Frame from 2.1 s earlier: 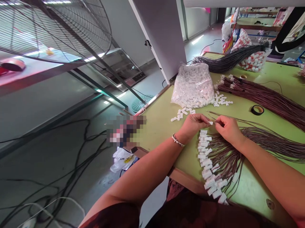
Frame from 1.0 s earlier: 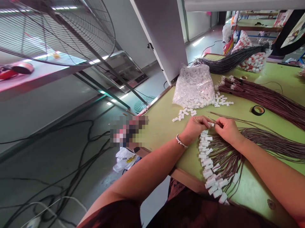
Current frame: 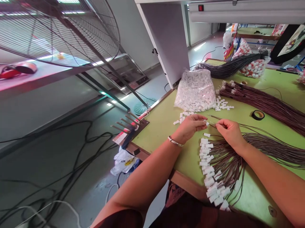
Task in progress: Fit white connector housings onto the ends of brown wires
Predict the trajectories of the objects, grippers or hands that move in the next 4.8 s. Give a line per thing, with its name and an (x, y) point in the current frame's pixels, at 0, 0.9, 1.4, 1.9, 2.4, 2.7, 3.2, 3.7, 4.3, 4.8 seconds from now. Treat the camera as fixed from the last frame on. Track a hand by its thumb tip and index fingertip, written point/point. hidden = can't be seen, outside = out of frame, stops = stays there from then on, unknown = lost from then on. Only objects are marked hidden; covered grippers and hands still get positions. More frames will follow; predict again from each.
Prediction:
white connector housing: (207, 123) (208, 124) (210, 125) (210, 126) (211, 127) stops
left hand: (207, 123)/(206, 120) (208, 124)/(206, 121) (211, 126)/(209, 123) (211, 128)/(206, 127) (211, 130)/(208, 132) (212, 130)/(208, 131) (212, 130)/(210, 131) (210, 128)/(208, 126) (215, 126)/(212, 126) (212, 128)/(214, 129)

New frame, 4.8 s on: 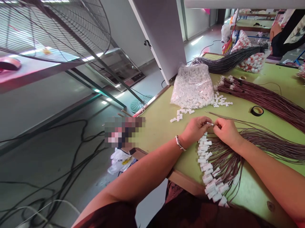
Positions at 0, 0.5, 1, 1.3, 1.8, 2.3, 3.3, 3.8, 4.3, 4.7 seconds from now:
white connector housing: (211, 124) (211, 127) (202, 135) (202, 135) (202, 135) (202, 135) (202, 135) hidden hidden hidden
white connector housing: hidden hidden hidden hidden (203, 116) (205, 118) (208, 123) (204, 134) stops
left hand: (210, 125)/(212, 126) (211, 127)/(210, 129) (187, 108)/(189, 107) (192, 113)/(195, 110) (203, 116)/(202, 116) (206, 121)/(205, 118) (212, 123)/(207, 123) (200, 128)/(198, 131) (184, 117)/(182, 118) (192, 114)/(191, 114)
right hand: (215, 126)/(216, 130) (215, 128)/(214, 131) (211, 123)/(211, 125) (212, 121)/(212, 123) (214, 122)/(213, 125) (215, 122)/(214, 124) (213, 124)/(212, 127) (217, 116)/(217, 115) (214, 118)/(212, 117) (214, 121)/(212, 122)

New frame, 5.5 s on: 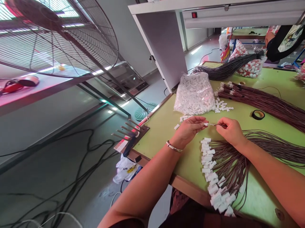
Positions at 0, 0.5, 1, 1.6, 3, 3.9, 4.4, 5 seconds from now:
white connector housing: (206, 124) (208, 126) (210, 127) (212, 128) (215, 127) (216, 126) (216, 126) (213, 124)
left hand: (205, 124)/(205, 120) (208, 127)/(207, 121) (211, 127)/(209, 125) (213, 129)/(211, 127) (216, 128)/(213, 127) (214, 127)/(214, 126) (215, 125)/(216, 126) (214, 123)/(212, 124)

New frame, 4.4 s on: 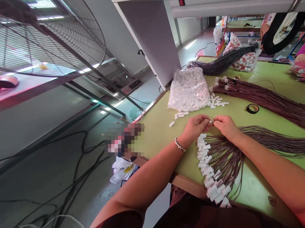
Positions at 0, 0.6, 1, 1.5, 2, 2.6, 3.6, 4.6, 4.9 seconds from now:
white connector housing: (211, 122) (207, 120) (208, 123) (210, 123) (206, 120) (210, 122) (210, 123) (200, 118) (206, 121)
left hand: (210, 120)/(210, 121) (209, 119)/(207, 120) (211, 124)/(209, 123) (211, 123)/(208, 123) (207, 116)/(205, 121) (212, 125)/(208, 124) (212, 125)/(209, 125) (202, 117)/(202, 119) (207, 118)/(206, 120)

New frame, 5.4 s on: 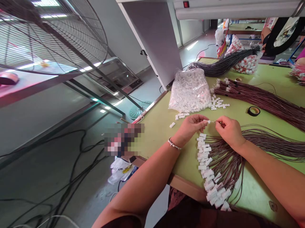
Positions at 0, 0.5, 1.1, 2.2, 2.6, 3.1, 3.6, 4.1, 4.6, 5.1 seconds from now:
left hand: (209, 122)/(208, 121) (211, 123)/(207, 123) (214, 127)/(210, 127) (212, 126)/(208, 125) (212, 128)/(211, 128) (211, 123)/(208, 124) (213, 125)/(209, 125) (214, 126)/(210, 126) (212, 125)/(208, 124) (212, 127)/(209, 126)

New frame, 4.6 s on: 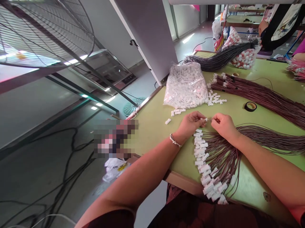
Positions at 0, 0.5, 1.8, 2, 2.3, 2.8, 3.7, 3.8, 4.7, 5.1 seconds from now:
black tape roll: (250, 106) (250, 106) (250, 106) (250, 106) (250, 106) (250, 106) (250, 106) (250, 106) (258, 104) (230, 140)
bundle of brown wires with white connectors: (247, 132) (247, 132) (247, 132) (247, 132) (256, 143) (249, 137) (259, 125) (257, 128) (247, 128) (254, 133)
white connector housing: (205, 120) (206, 121) (199, 134) hidden hidden hidden hidden hidden hidden hidden
left hand: (209, 121)/(204, 120) (209, 123)/(206, 122) (206, 127)/(202, 128) (225, 129)/(214, 125) (238, 160)/(222, 148) (221, 151)/(221, 146) (223, 146)/(229, 127) (222, 148)/(229, 133) (225, 138)/(221, 138) (230, 146)/(229, 144)
right hand: (213, 122)/(213, 124) (213, 122)/(212, 124) (231, 106)/(230, 108) (249, 153)/(263, 160) (241, 151)/(235, 162) (255, 156)/(256, 157) (241, 121)/(239, 126) (237, 122)/(236, 129) (262, 116)/(259, 115) (236, 153)/(236, 156)

